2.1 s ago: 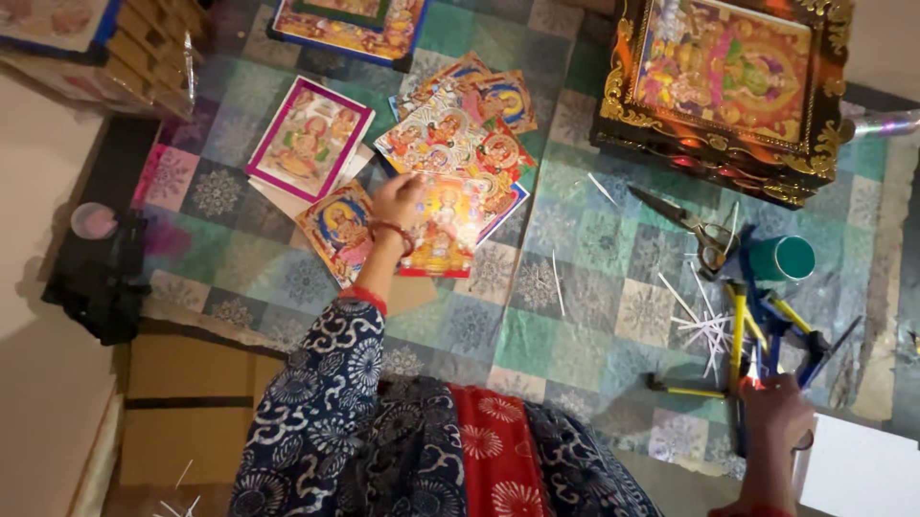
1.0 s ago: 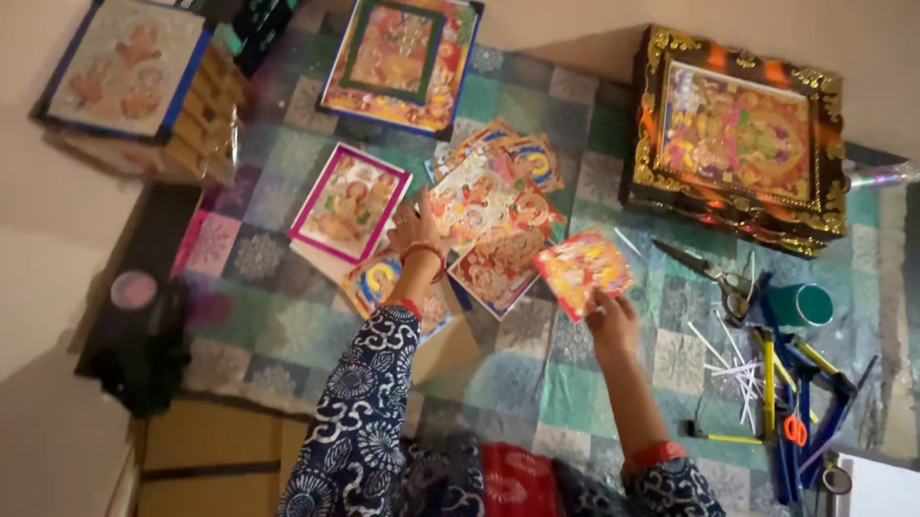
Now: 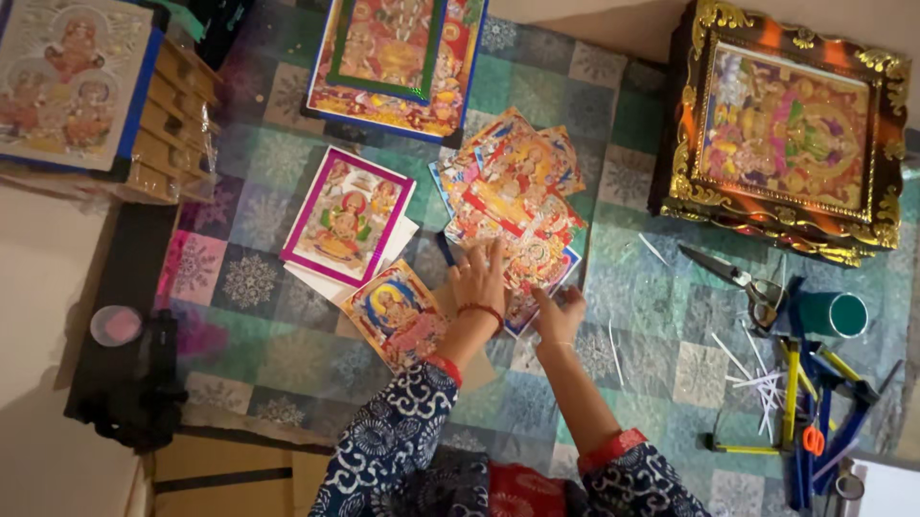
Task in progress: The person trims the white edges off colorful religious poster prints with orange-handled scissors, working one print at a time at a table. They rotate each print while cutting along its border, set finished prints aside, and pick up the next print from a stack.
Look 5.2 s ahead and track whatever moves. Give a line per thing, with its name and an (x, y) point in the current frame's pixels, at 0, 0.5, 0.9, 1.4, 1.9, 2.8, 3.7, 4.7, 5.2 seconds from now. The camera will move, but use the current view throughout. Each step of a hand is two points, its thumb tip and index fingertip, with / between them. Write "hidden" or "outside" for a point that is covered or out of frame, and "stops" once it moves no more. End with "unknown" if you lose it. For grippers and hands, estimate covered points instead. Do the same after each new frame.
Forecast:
white-bordered red and blue print of three deities: (535, 287) (549, 294) (609, 331) (538, 305) (555, 305) (538, 307) (537, 300) (668, 331) (692, 358)
orange-handled scissors: (812, 438) (812, 438) (812, 438) (812, 438) (793, 421) (613, 386) (585, 399) (691, 461) (697, 457)
left hand: (499, 275)/(497, 236) (489, 254)/(479, 232) (541, 310)/(529, 283) (499, 312)/(492, 299) (507, 297)/(501, 296) (499, 313)/(469, 281) (507, 305)/(509, 302) (617, 349)/(600, 322) (637, 363)/(621, 338)
right hand: (534, 282)/(573, 278) (567, 311)/(578, 294) (613, 359)/(623, 339) (781, 422)/(797, 419) (762, 397)/(778, 408) (592, 356)/(584, 364) (556, 359)/(545, 364) (646, 419)/(629, 407) (658, 414)/(633, 395)

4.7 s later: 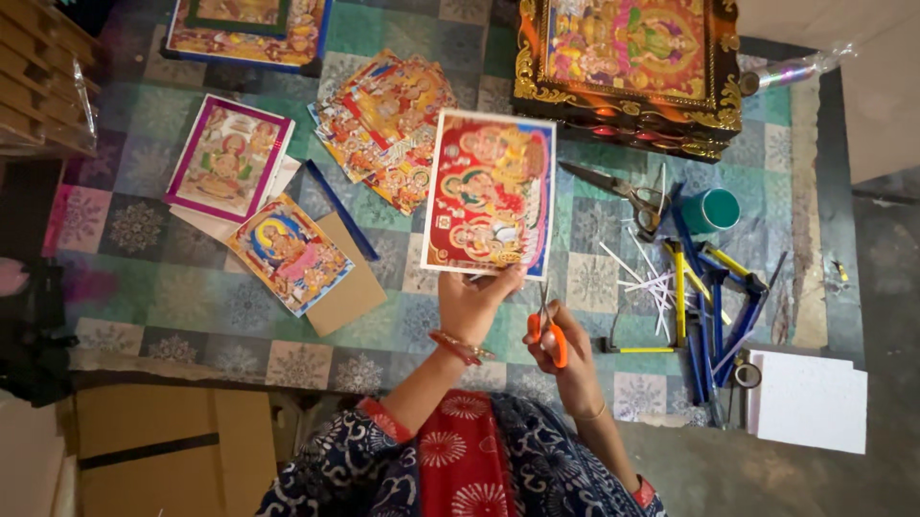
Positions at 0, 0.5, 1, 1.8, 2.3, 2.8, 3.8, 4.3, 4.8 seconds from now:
left hand: (515, 269)/(500, 248) (527, 274)/(513, 254) (526, 276)/(510, 253) (533, 283)/(520, 261) (531, 280)/(518, 261) (531, 278)/(519, 260) (532, 281)/(520, 266) (533, 282)/(521, 264) (536, 288)/(524, 267)

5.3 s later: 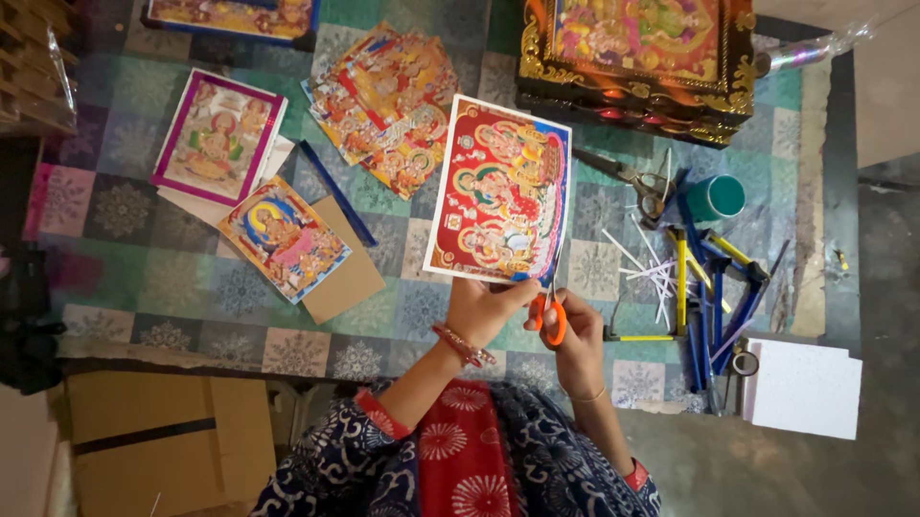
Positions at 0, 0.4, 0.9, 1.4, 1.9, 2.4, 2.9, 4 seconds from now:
white-bordered red and blue print of three deities: (499, 190) (497, 191) (505, 192) (497, 214) (495, 210) (497, 209) (498, 205) (502, 213)
left hand: (534, 282)/(525, 260) (533, 283)/(524, 260) (536, 285)/(530, 268) (416, 233)/(440, 190) (474, 267)/(483, 175) (473, 270)/(485, 178) (473, 271)/(484, 176) (474, 280)/(486, 185)

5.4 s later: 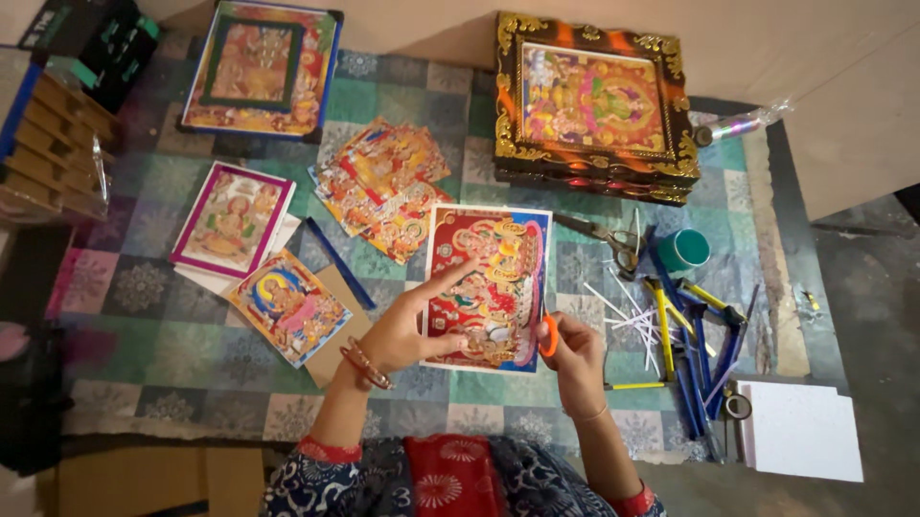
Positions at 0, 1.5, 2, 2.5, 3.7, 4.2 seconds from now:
white-bordered red and blue print of three deities: (486, 287) (487, 310) (483, 304) (488, 310) (492, 319) (443, 243)
orange-handled scissors: (548, 330) (552, 298) (564, 319) (557, 323) (559, 315) (522, 345)
left hand: (463, 346)/(474, 261) (464, 364)/(479, 284) (458, 358)/(472, 277) (457, 363)/(475, 283) (461, 375)/(480, 292) (466, 293)/(406, 232)
right hand: (544, 324)/(541, 341) (555, 292)/(546, 307) (567, 312)/(548, 316) (553, 317)/(547, 328) (561, 307)/(554, 322) (533, 345)/(513, 338)

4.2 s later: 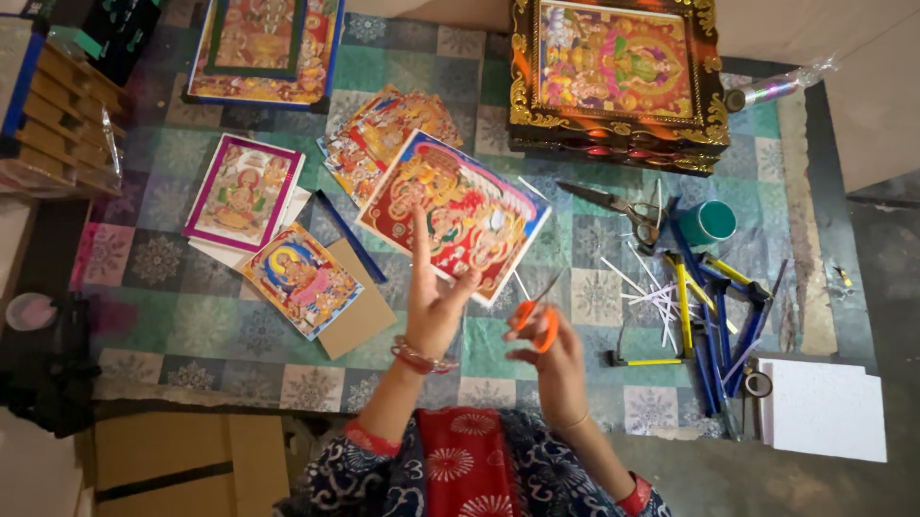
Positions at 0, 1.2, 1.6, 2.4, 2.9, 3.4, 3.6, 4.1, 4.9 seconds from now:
white-bordered red and blue print of three deities: (454, 217) (459, 221) (459, 223) (455, 226) (453, 225) (461, 230) (461, 231) (465, 231) (467, 238)
orange-handled scissors: (535, 320) (527, 334) (529, 337) (523, 333) (522, 334) (531, 330) (530, 330) (534, 324) (543, 315)
left hand: (478, 268)/(417, 206) (516, 284)/(422, 223) (520, 287)/(424, 225) (516, 284)/(420, 227) (516, 285)/(418, 226) (518, 291)/(426, 228) (521, 288)/(427, 226) (524, 293)/(435, 227) (529, 301)/(444, 236)
right hand: (546, 321)/(526, 313) (523, 335)/(519, 336) (525, 335)/(519, 337) (522, 333)/(516, 339) (520, 337)/(512, 337) (531, 330)/(523, 342) (530, 329)/(522, 343) (537, 320)/(527, 337) (545, 308)/(528, 317)

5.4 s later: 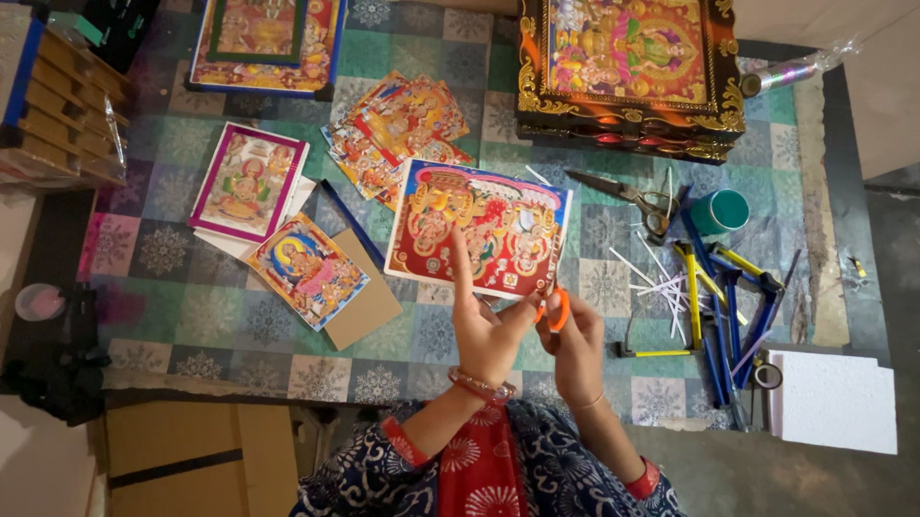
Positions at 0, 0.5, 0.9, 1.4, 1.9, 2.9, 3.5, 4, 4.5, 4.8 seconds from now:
white-bordered red and blue print of three deities: (479, 230) (483, 228) (485, 230) (486, 230) (489, 232) (502, 231) (482, 210) (486, 198) (497, 199) (494, 203)
orange-handled scissors: (555, 304) (559, 298) (562, 292) (565, 285) (572, 274) (588, 247) (638, 241) (554, 337) (559, 327) (560, 327)
left hand: (534, 295)/(454, 229) (541, 295)/(458, 225) (540, 296)/(457, 227) (533, 304)/(461, 229) (535, 307)/(465, 231) (531, 289)/(490, 225) (481, 268)/(471, 243) (509, 269)/(502, 247) (520, 280)/(511, 256) (521, 281)/(513, 257)
right hand: (556, 297)/(539, 310) (560, 290)/(543, 301) (560, 285)/(545, 298) (565, 277)/(549, 286) (574, 267)/(556, 273) (580, 253)/(579, 240) (624, 250)/(617, 242) (548, 339)/(539, 333) (557, 327)/(545, 328) (557, 326)/(546, 331)

